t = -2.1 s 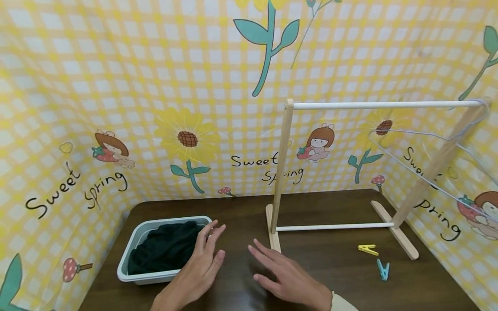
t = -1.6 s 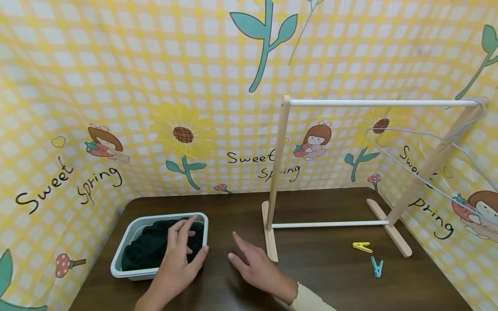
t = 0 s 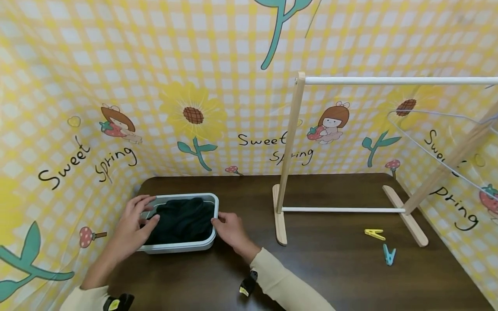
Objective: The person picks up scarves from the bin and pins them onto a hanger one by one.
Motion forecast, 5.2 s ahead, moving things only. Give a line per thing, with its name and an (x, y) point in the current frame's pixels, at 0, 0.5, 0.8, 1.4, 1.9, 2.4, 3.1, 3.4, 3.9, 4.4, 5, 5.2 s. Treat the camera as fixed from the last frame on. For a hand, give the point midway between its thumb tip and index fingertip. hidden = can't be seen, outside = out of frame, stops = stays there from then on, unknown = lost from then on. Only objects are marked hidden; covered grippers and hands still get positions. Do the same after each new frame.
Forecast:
dark green fringed scarf: (179, 221) (179, 221) (179, 221) (179, 221) (190, 219) (192, 221) (198, 224) (200, 224) (201, 224) (196, 226) (192, 226) (191, 224)
left hand: (152, 205) (168, 205) (177, 210) (183, 216) (182, 219) (184, 218) (178, 221) (178, 223) (174, 228) (162, 212) (160, 204) (157, 200)

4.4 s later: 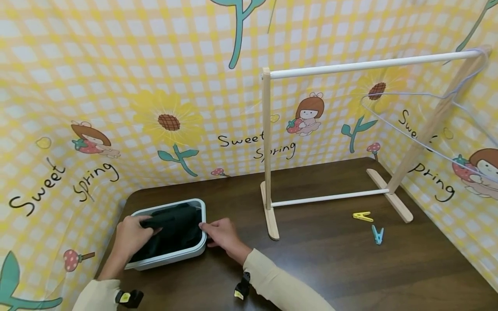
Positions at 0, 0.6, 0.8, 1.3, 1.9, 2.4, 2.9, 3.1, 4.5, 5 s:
dark green fringed scarf: (169, 232) (164, 231) (162, 229) (159, 227) (154, 221) (150, 215) (146, 213) (145, 212) (142, 206) (136, 205)
left hand: (148, 223) (144, 215) (141, 212) (133, 205) (125, 194) (118, 187) (113, 180) (110, 177) (105, 159) (94, 153)

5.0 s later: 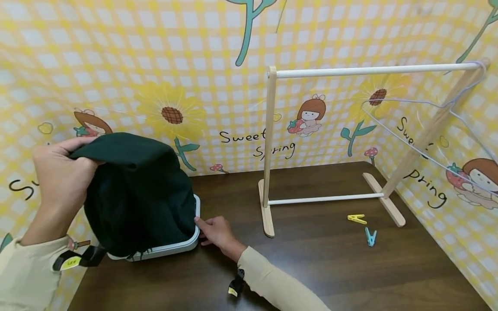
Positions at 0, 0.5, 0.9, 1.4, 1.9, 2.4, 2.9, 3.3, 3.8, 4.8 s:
dark green fringed scarf: (138, 195) (136, 193) (138, 189) (141, 185) (143, 179) (148, 175) (153, 173) (156, 171) (159, 167) (182, 172)
left hand: (99, 142) (95, 136) (97, 130) (100, 120) (101, 112) (105, 106) (117, 99) (124, 94) (132, 89) (168, 92)
right hand: (189, 224) (195, 221) (202, 222) (206, 223) (210, 223) (214, 221) (218, 221) (220, 220) (223, 221) (230, 220)

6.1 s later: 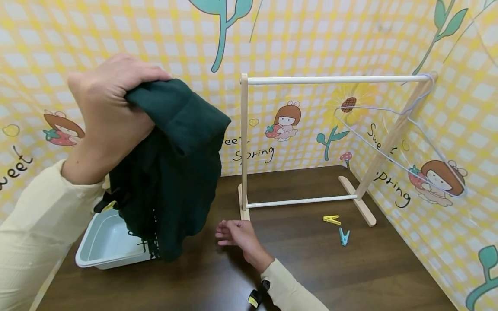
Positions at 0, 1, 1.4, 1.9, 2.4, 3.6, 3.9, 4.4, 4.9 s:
dark green fringed scarf: (170, 168) (192, 170) (201, 172) (202, 176) (207, 182) (215, 188) (216, 190) (216, 196) (215, 200)
left hand: (163, 76) (190, 78) (199, 87) (201, 93) (207, 103) (220, 117) (221, 121) (224, 128) (222, 135)
right hand: (212, 222) (222, 218) (244, 198) (284, 170) (309, 159) (385, 130) (395, 123) (406, 113) (401, 112)

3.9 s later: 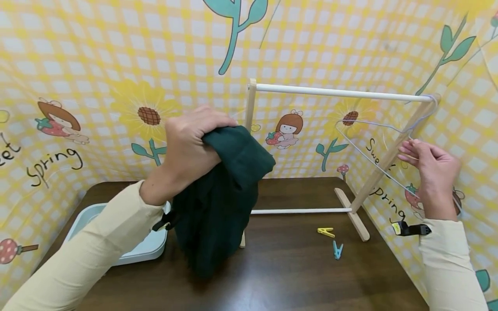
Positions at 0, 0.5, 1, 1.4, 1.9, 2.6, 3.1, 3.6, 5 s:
dark green fringed scarf: (219, 197) (218, 203) (216, 206) (212, 209) (210, 209) (221, 211) (222, 214) (219, 214) (224, 213)
lavender wire hanger: (398, 159) (398, 159) (397, 158) (397, 159) (397, 158) (395, 157) (397, 154) (394, 151) (360, 165)
left hand: (228, 126) (231, 133) (228, 140) (225, 143) (225, 144) (237, 144) (238, 149) (233, 150) (236, 148)
right hand: (398, 140) (409, 130) (404, 129) (399, 133) (390, 130) (384, 128) (388, 126) (390, 122) (355, 136)

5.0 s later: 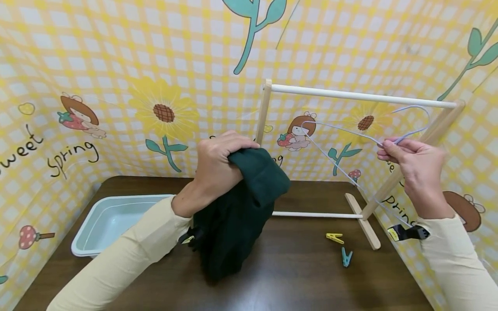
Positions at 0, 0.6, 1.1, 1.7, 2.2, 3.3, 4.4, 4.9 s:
dark green fringed scarf: (236, 213) (250, 210) (263, 205) (273, 203) (285, 202) (314, 200) (302, 210) (302, 215)
lavender wire hanger: (376, 171) (358, 176) (351, 178) (342, 182) (338, 185) hidden (332, 185) (331, 186)
left hand: (251, 148) (261, 142) (277, 136) (292, 129) (309, 128) (332, 123) (303, 152) (299, 161)
right hand: (372, 141) (352, 150) (347, 153) (339, 156) (336, 159) unknown

